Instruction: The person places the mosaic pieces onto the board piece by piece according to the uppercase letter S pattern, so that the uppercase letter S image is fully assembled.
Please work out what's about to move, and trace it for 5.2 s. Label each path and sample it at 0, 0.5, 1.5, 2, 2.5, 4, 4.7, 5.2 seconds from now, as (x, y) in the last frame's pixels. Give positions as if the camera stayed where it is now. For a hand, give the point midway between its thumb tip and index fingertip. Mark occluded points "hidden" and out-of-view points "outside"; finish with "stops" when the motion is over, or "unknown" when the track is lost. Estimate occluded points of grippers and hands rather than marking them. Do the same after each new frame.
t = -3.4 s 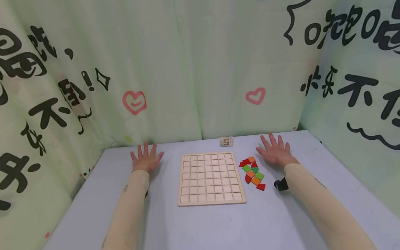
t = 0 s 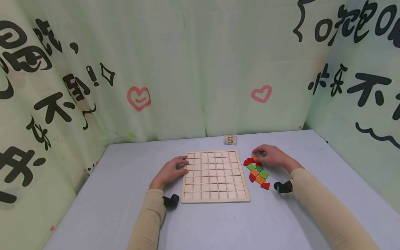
red quarter-circle mosaic piece: (251, 160) (249, 159) (248, 153) (249, 153) (247, 151) (220, 158) stops
right hand: (257, 156) (254, 157) (250, 154) (252, 153) (248, 151) (223, 158) stops

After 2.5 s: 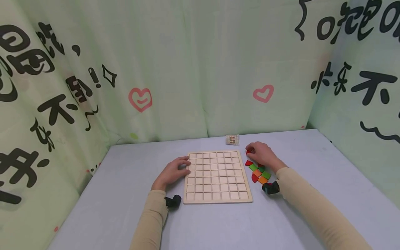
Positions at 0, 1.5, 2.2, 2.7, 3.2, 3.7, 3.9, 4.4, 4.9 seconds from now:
red quarter-circle mosaic piece: (249, 151) (222, 158) stops
right hand: (250, 151) (225, 158) (224, 160) (223, 160) (223, 160) (227, 156) (233, 155) (249, 154) (264, 153)

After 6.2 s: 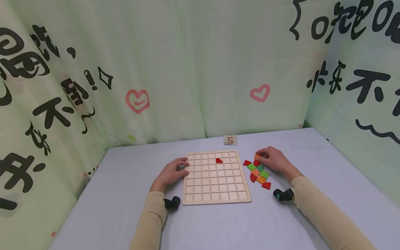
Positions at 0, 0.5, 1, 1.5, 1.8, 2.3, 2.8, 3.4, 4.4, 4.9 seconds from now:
orange square mosaic piece: (258, 157) (257, 155) (255, 152) (241, 151) (233, 153) (223, 155) (217, 158) (213, 160) stops
right hand: (260, 156) (260, 154) (257, 151) (245, 150) (236, 151) (227, 153) (220, 157) (217, 158) (217, 160) (227, 152)

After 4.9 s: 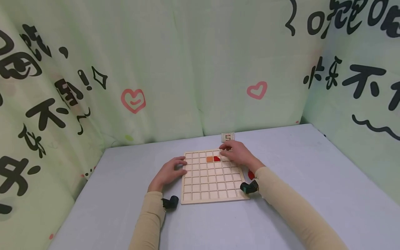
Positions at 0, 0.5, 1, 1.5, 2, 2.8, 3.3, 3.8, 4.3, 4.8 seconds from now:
red quarter-circle mosaic piece: (254, 160) (254, 160) (254, 160) (252, 160) (252, 158) (250, 156) (243, 152) (224, 151) (208, 157) (204, 159)
right hand: (225, 150) (242, 148) (258, 154) (255, 157) (256, 156) (254, 154) (247, 151) (228, 151) (213, 156) (210, 158)

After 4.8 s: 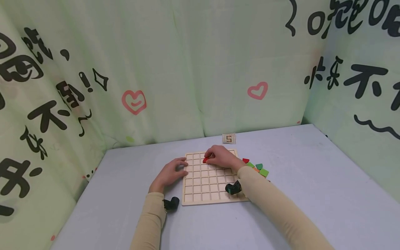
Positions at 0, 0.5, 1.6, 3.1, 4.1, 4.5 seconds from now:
right hand: (211, 159) (209, 160) (208, 160) (218, 155) (251, 159) (254, 165)

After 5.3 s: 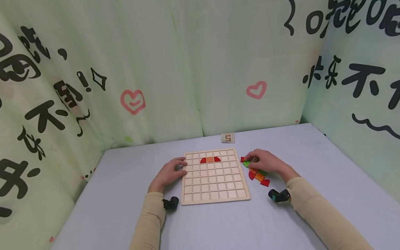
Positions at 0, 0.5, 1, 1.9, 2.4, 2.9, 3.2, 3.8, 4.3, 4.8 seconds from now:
light green square mosaic piece: (246, 164) (246, 163) (245, 163) (243, 158) (232, 155) (217, 157) (210, 162) (204, 165) stops
right hand: (251, 162) (249, 161) (249, 162) (247, 158) (235, 155) (221, 156) (214, 161) (207, 165) stops

